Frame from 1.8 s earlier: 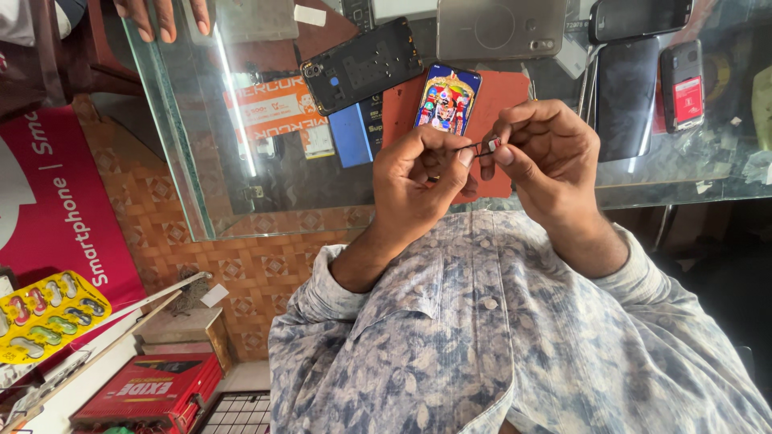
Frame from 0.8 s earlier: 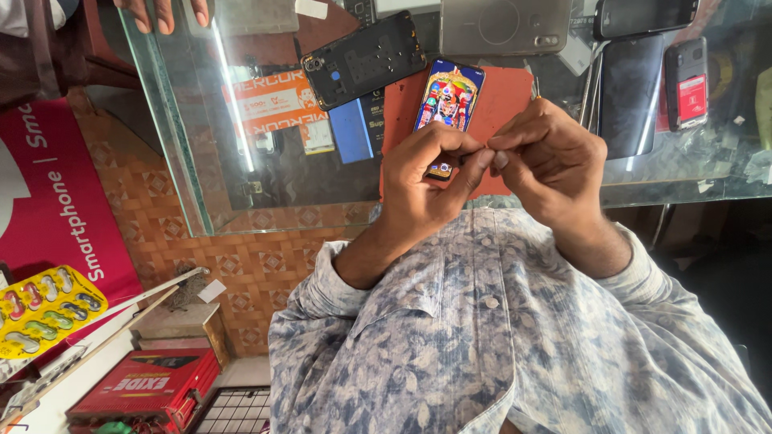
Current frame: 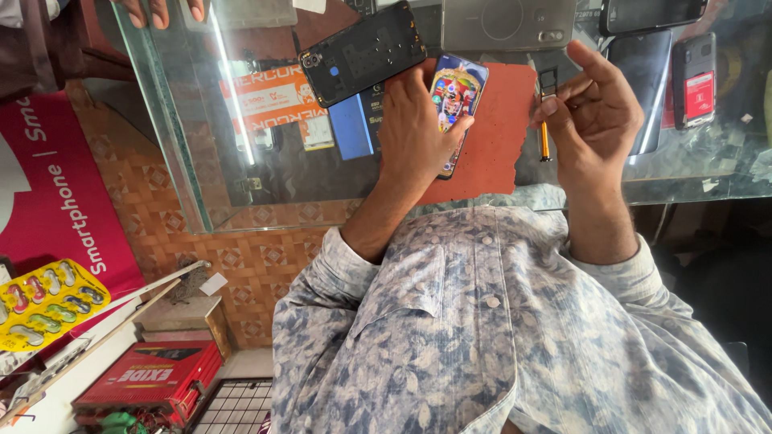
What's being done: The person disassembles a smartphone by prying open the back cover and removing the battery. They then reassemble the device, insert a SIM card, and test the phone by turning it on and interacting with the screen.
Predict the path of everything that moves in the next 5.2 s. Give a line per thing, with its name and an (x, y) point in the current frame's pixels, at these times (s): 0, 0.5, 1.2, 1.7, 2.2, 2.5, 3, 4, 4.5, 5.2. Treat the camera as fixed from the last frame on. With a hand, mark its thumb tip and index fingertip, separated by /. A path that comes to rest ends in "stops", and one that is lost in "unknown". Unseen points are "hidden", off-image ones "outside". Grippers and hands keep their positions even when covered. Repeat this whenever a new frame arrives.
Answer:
smartphone with colourful wallpaper and open back: (451, 115) (456, 112) (439, 109) (441, 106) (443, 112) (439, 112) (438, 111) (435, 95) (422, 89) (399, 119)
small black SIM tray: (548, 84) (558, 86) (491, 107) (498, 106) (498, 105) (498, 105) (497, 106) (493, 118) hidden hidden
left hand: (469, 118)/(421, 72) (456, 111)/(439, 82) (416, 101)/(423, 73) (432, 108)/(426, 76) (438, 117)/(429, 78) (434, 112)/(425, 75) (433, 112)/(424, 75) (414, 131)/(406, 65) (403, 123)/(391, 62) (376, 122)/(428, 60)
right hand: (545, 98)/(569, 57) (546, 97)/(572, 76) (500, 120)/(493, 85) (504, 119)/(499, 89) (505, 119)/(500, 90) (504, 119)/(499, 90) (503, 119)/(499, 90) (499, 138)/(503, 112) (493, 173)/(478, 178) (470, 213)/(470, 222)

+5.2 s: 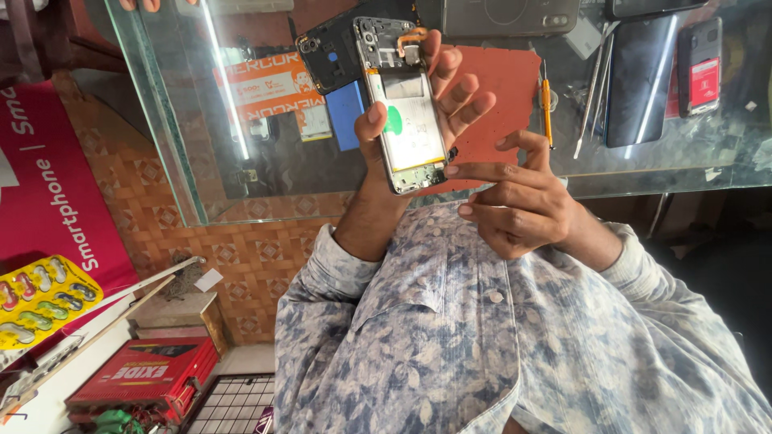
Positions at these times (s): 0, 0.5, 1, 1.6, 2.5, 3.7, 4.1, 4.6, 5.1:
smartphone with colourful wallpaper and open back: (403, 106) (412, 111) (463, 104) (471, 108) (403, 125) (433, 140) (456, 167) (466, 170) (473, 117)
left hand: (379, 110)/(433, 46) (416, 127)/(439, 52) (512, 129)/(458, 59) (522, 134)/(464, 59) (367, 155)/(462, 57) (409, 181)/(485, 98) (430, 201)/(502, 159) (464, 207)/(514, 141) (513, 166)/(438, 48)
right hand: (474, 204)/(474, 214) (493, 204)/(464, 201) (508, 198)/(498, 180) (516, 196)/(504, 178) (507, 112)/(509, 97) (531, 110)/(541, 90) (492, 141)/(501, 107) (503, 134)/(512, 107) (543, 120)/(498, 95)

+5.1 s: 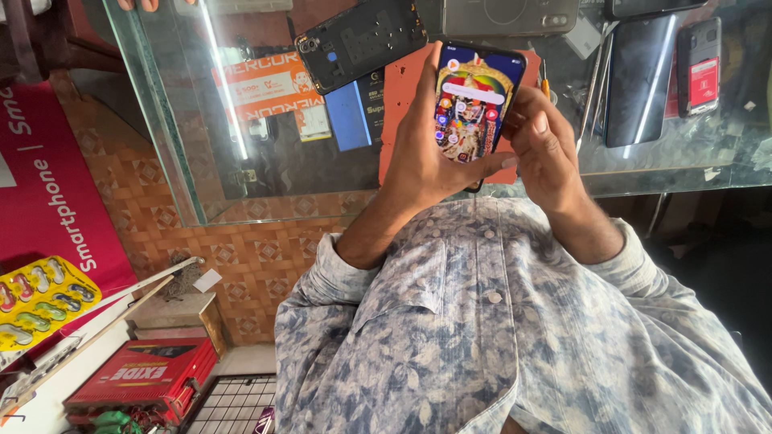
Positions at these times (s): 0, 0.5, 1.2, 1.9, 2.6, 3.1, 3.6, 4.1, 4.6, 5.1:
smartphone with colourful wallpaper and open back: (473, 115) (485, 116) (507, 125) (513, 134) (497, 115) (482, 98) (481, 99) (480, 98) stops
left hand: (513, 164)/(437, 45) (513, 180)/(442, 59) (484, 210)/(468, 115) (493, 214)/(481, 121) (488, 198)/(467, 107) (484, 179)/(455, 93) (483, 179)/(454, 93) (472, 183)/(452, 94) (474, 178)/(448, 88) (481, 183)/(447, 90)
right hand: (543, 118)/(498, 92) (540, 93)/(511, 92) (597, 78)/(558, 76) (591, 70)/(548, 86) (602, 71)/(539, 69) (531, 115)/(510, 94) (525, 115)/(508, 94) (523, 113)/(507, 94) (487, 154)/(501, 79) (491, 157)/(506, 82)

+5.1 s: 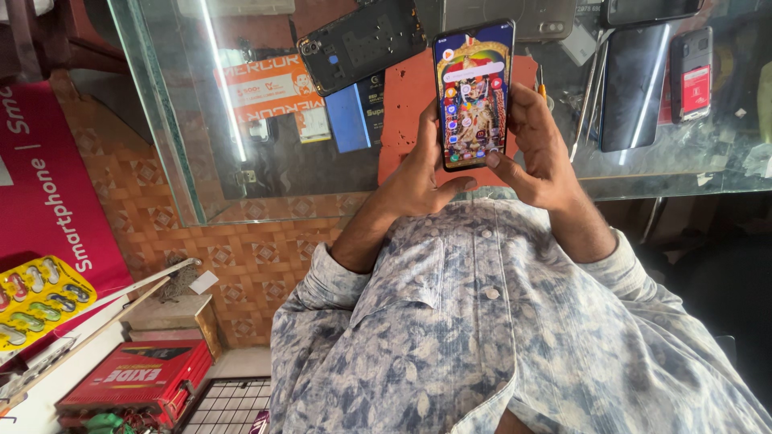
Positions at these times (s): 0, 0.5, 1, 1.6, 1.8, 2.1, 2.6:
smartphone with colourful wallpaper and open back: (474, 96) (427, 113) (382, 137) (377, 148) (378, 151) (426, 122) (435, 106)
left hand: (480, 183)/(447, 91) (479, 163)/(440, 94) (440, 153)/(389, 82) (432, 178)/(386, 85) (434, 184)/(392, 89) (459, 157)/(413, 96) (465, 149)/(415, 99)
right hand: (489, 157)/(505, 84) (496, 156)/(478, 112) (481, 134)/(479, 113) (502, 111)/(491, 86) (496, 114)/(489, 87) (494, 142)/(478, 111) (486, 165)/(471, 117)

